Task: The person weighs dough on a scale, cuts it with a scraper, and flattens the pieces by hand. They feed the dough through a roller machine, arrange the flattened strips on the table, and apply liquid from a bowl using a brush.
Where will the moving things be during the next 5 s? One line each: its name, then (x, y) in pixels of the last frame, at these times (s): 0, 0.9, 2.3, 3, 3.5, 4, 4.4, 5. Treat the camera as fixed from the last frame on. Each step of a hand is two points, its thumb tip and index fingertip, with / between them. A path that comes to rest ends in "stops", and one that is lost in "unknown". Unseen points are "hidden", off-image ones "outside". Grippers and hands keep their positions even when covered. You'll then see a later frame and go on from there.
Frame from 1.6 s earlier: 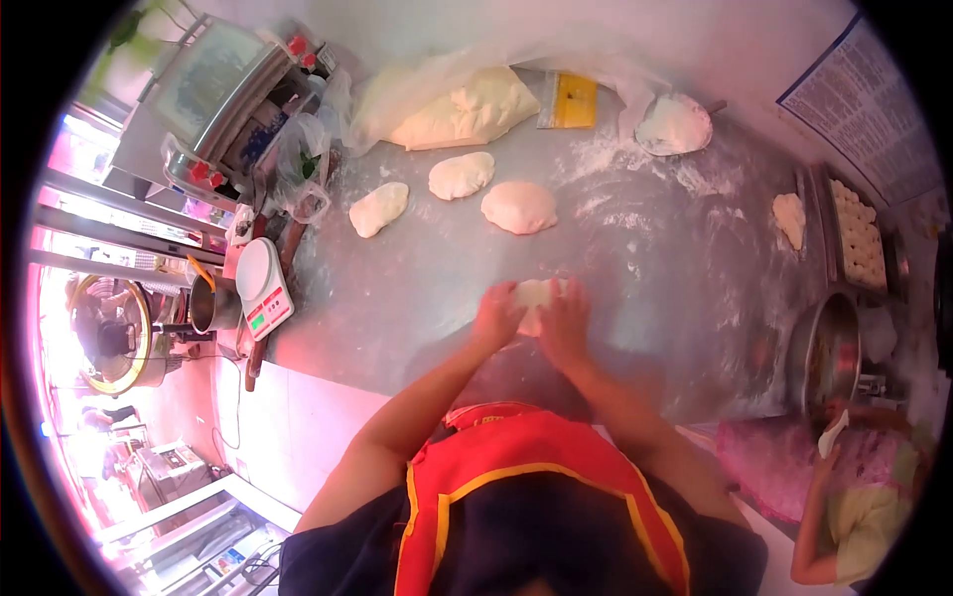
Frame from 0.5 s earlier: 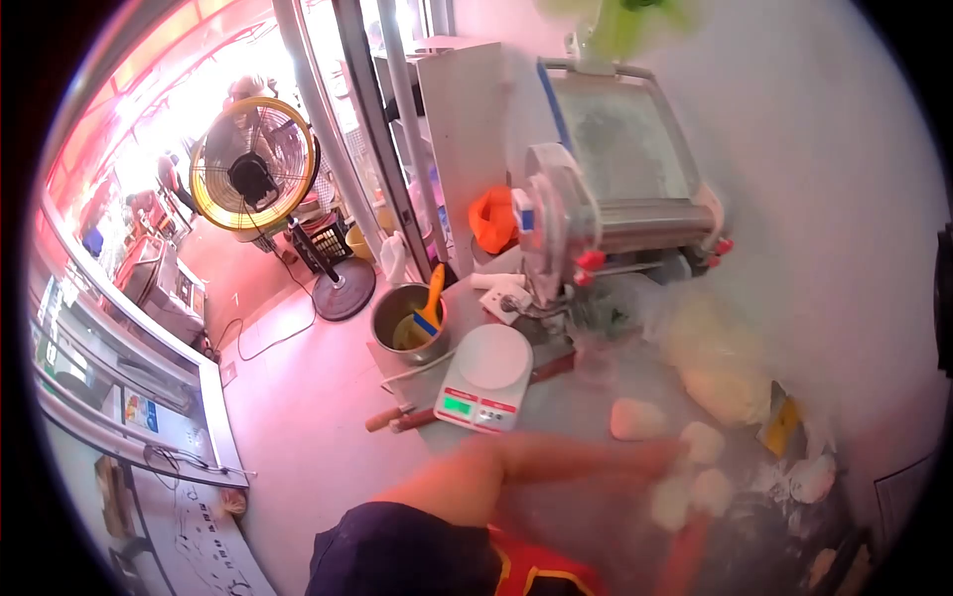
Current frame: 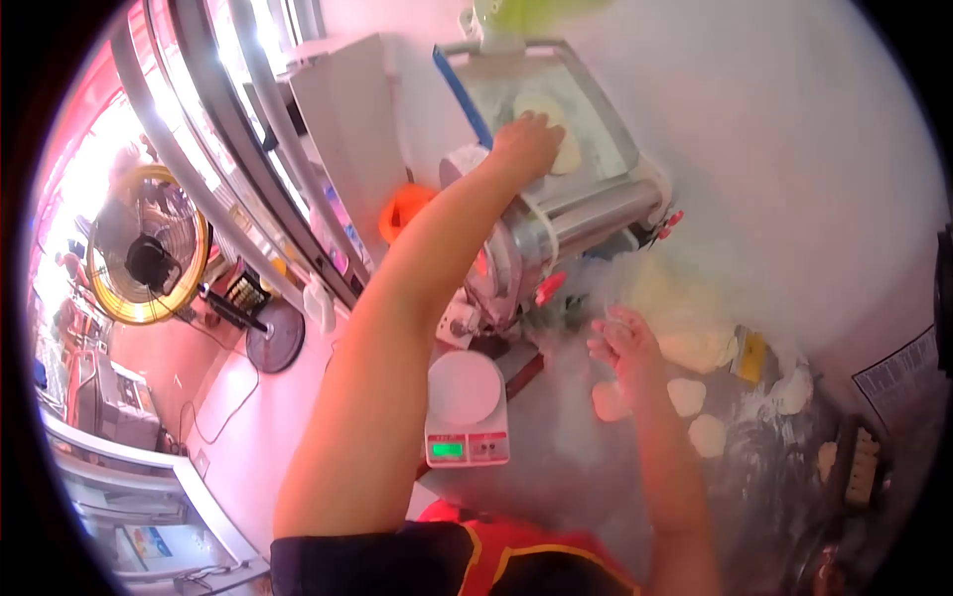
dough piece: (548, 134) (580, 146) hidden (598, 279) (621, 282) (621, 286) (618, 299) (592, 333)
left hand: (561, 149)/(561, 136) (359, 585)/(355, 586) (354, 475)/(355, 471) (507, 276)/(508, 262) (317, 180)/(306, 166) (564, 400)/(572, 386) (593, 311)/(612, 312) (584, 261)/(614, 265)
right hand: (614, 325)/(612, 307) (518, 270)/(522, 243) (576, 280)/(596, 252) (598, 291)/(599, 279) (610, 318)/(614, 304) (620, 343)/(627, 328) (655, 345)/(652, 335) (639, 401)/(640, 387)

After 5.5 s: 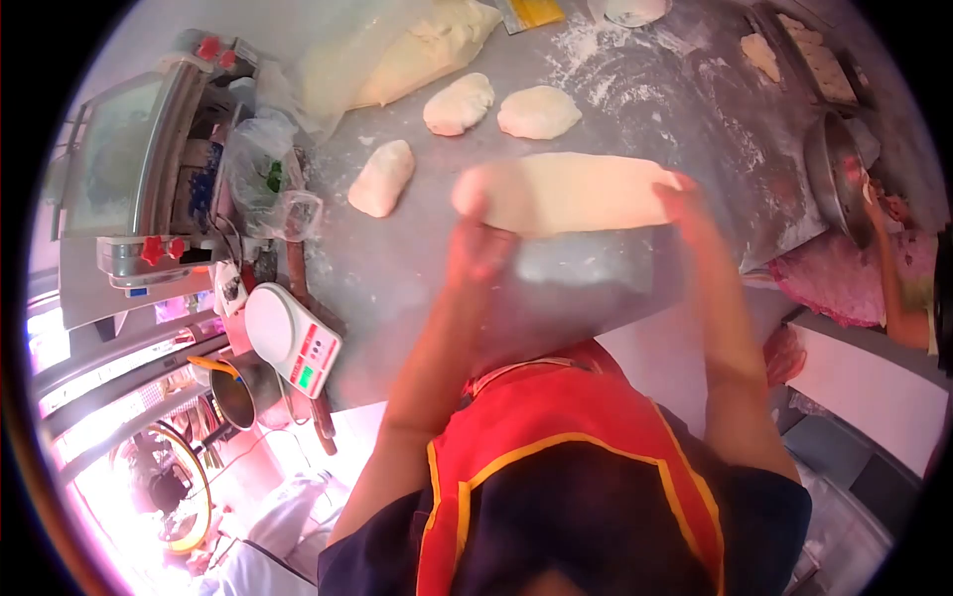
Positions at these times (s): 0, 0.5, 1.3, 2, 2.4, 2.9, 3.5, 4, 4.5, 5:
dough piece: (569, 194) (521, 275) (503, 274) stops
dough piece: (538, 112) (538, 112) (427, 120) (139, 144) hidden hidden hidden (222, 180) (220, 181) (222, 190)
left hand: (475, 198)/(496, 183) (443, 306)/(434, 298) (352, 141)/(371, 117) (135, 168)/(127, 170) (137, 157)/(132, 154) (123, 191)/(122, 183) (130, 180)/(131, 172) (134, 174)/(134, 167) (134, 184)/(133, 177) (128, 184)/(127, 180)
right hand: (652, 187)/(652, 176) (601, 182)/(609, 166) (396, 110)/(406, 91) (250, 162)/(254, 136) (218, 128)/(213, 132) (213, 139)/(212, 136) (219, 167)/(211, 128) (222, 148)/(225, 147) (255, 147)/(259, 150) (291, 151)/(292, 148)

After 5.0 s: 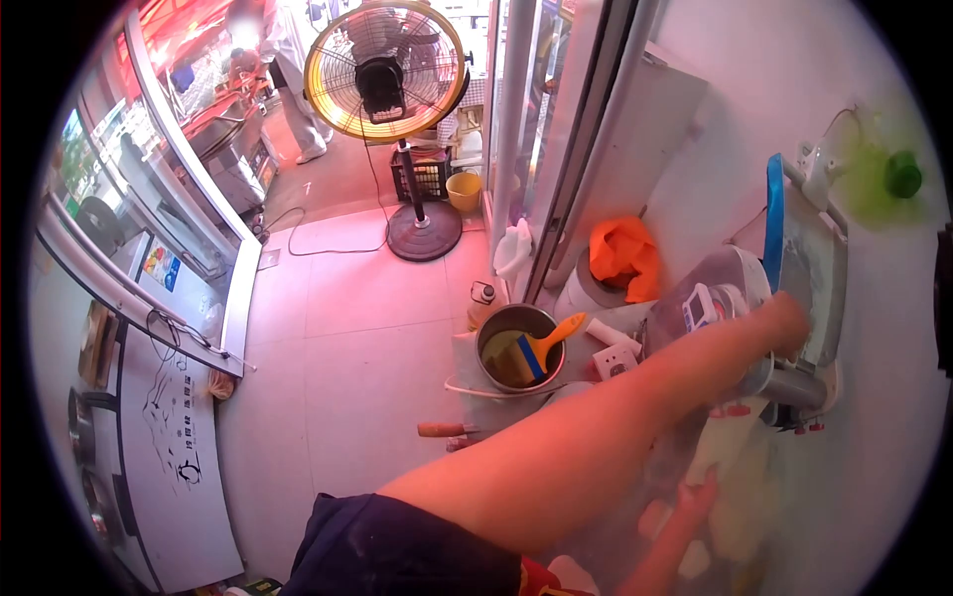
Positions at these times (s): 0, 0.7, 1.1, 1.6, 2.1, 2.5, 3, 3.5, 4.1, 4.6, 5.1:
dough piece: (724, 441) (736, 469) (743, 510) outside outside (663, 593) stops
dough piece: (655, 520) (655, 520) (655, 520) (655, 520) (655, 520) (659, 518) (816, 424) (788, 339) (789, 345) (791, 352) (753, 390)
left hand: (786, 360)/(786, 345) (725, 517)/(724, 505) (748, 423)/(759, 434) (690, 502)/(695, 515) (629, 539)/(636, 530) (649, 516)/(647, 515) (812, 399)/(825, 378) (786, 336)/(797, 316) (789, 344)/(793, 327) (795, 351)/(798, 333) (795, 354)/(798, 335)
right hand: (712, 467)/(712, 461) (715, 518)/(717, 505) (723, 544)/(726, 529) outside/(675, 591) outside (668, 524)/(675, 527) (821, 494)/(820, 475) (696, 574)/(704, 579) (682, 507)/(681, 505) (764, 406)/(763, 395) (755, 409)/(750, 394)

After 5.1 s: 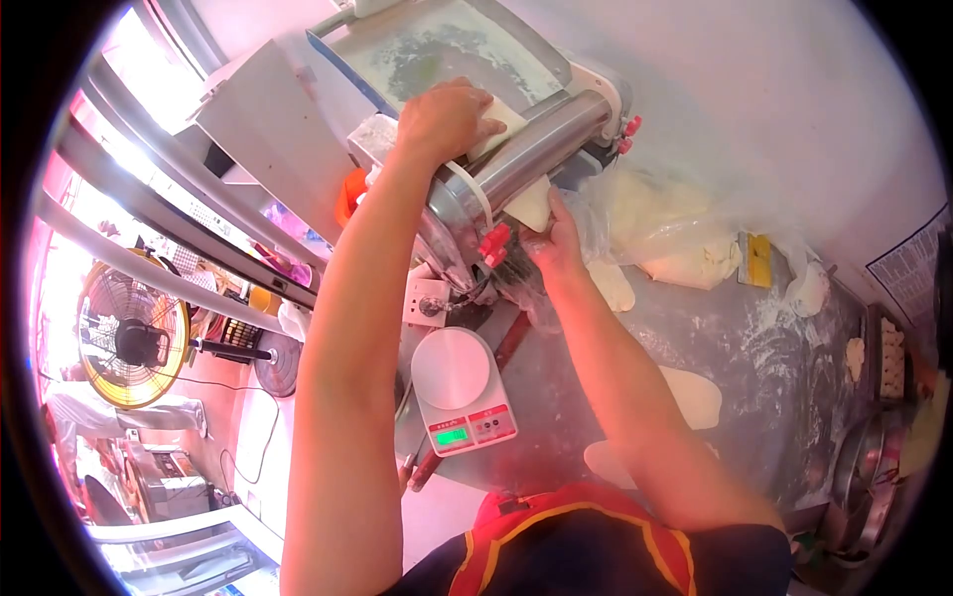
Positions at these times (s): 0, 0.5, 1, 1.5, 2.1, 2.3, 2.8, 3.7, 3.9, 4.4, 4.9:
dough piece: (518, 186) (533, 210) (549, 224) (563, 239) (594, 255) (599, 264) (618, 277) (672, 332) stops
dough piece: (612, 285) (612, 285) (612, 285) (612, 285) (612, 285) (612, 285) (612, 285) (612, 285) (616, 280) (633, 292) (482, 62)
left hand: (497, 122)/(486, 104) (489, 121)/(487, 105) (494, 131)/(491, 114) (502, 121)/(487, 105) (583, 302)/(589, 301) (527, 234)/(546, 218) (515, 207)/(544, 188) (601, 311)/(600, 302) (590, 300)/(593, 300) (611, 282)/(607, 278) (482, 66)/(458, 55)
right hand: (554, 188)/(536, 183) (552, 209)/(536, 200) (573, 236)/(562, 227) (603, 262)/(597, 253) (644, 276)/(631, 263) (659, 291)/(645, 278) (667, 314)/(654, 303) (712, 319)/(712, 312) (631, 295)/(634, 289) (642, 290)/(642, 289) (676, 259)/(665, 240)

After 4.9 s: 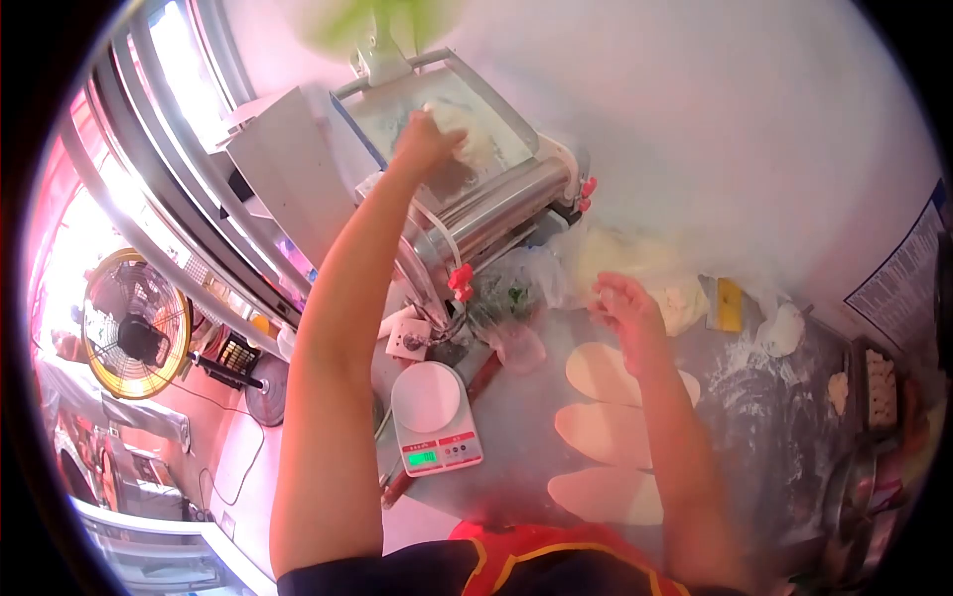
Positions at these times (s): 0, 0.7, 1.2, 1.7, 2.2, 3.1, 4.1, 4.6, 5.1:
dough piece: (462, 134) (468, 174) (469, 175) (477, 186) (497, 249) (507, 273) (546, 300) (548, 310) (610, 375)
left hand: (461, 138)/(445, 128) (460, 183)/(460, 163) (463, 182)/(462, 168) (464, 183)/(464, 171) (468, 188)/(463, 173) (465, 191)/(463, 181) (522, 304)/(527, 304) (492, 272)/(517, 259) (564, 305)/(589, 302)
right hand: (608, 290)/(602, 277) (528, 278)/(523, 273) (513, 230)/(491, 229) (519, 229)/(506, 230) (517, 249)/(510, 247) (537, 293)/(529, 289) (588, 330)/(578, 324) (607, 358)/(597, 348) (651, 408)/(641, 398)

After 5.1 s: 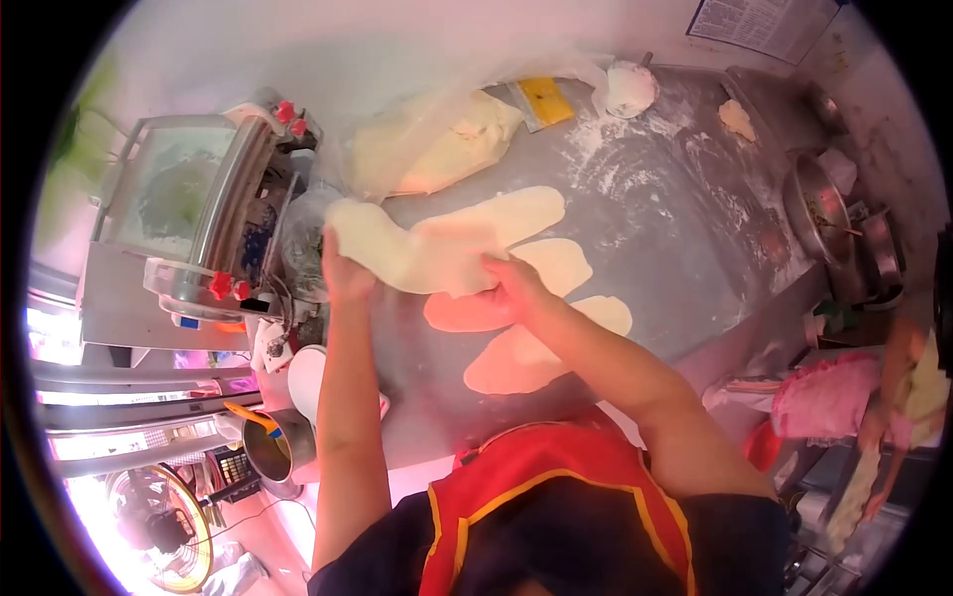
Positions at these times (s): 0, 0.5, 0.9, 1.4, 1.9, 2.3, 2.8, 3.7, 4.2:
dough piece: (414, 252) (620, 235) (626, 236) (614, 219) (607, 229) stops
metal pot of oil: (278, 446) (278, 446) (278, 446) (278, 446) (278, 446) (278, 446) (272, 444) (357, 375) (440, 299)
orange-handled brush: (261, 422) (261, 422) (261, 422) (261, 422) (261, 422) (261, 422) (261, 422) (335, 340) (469, 254)
left hand: (327, 226)/(353, 203) (575, 185)/(579, 185) (590, 177)/(580, 171) (597, 237)/(582, 210) (312, 339)/(293, 336) (277, 344)/(273, 344) (274, 472)/(279, 477) (310, 405)/(314, 412) (392, 327)/(391, 338)
right hand: (484, 252)/(472, 249) (669, 276)/(663, 270) (666, 299)/(658, 295) (616, 261)/(620, 228) (606, 256)/(611, 228) (498, 299)/(496, 265) (294, 406)/(270, 387) (320, 373)/(329, 363) (456, 252)/(463, 257)

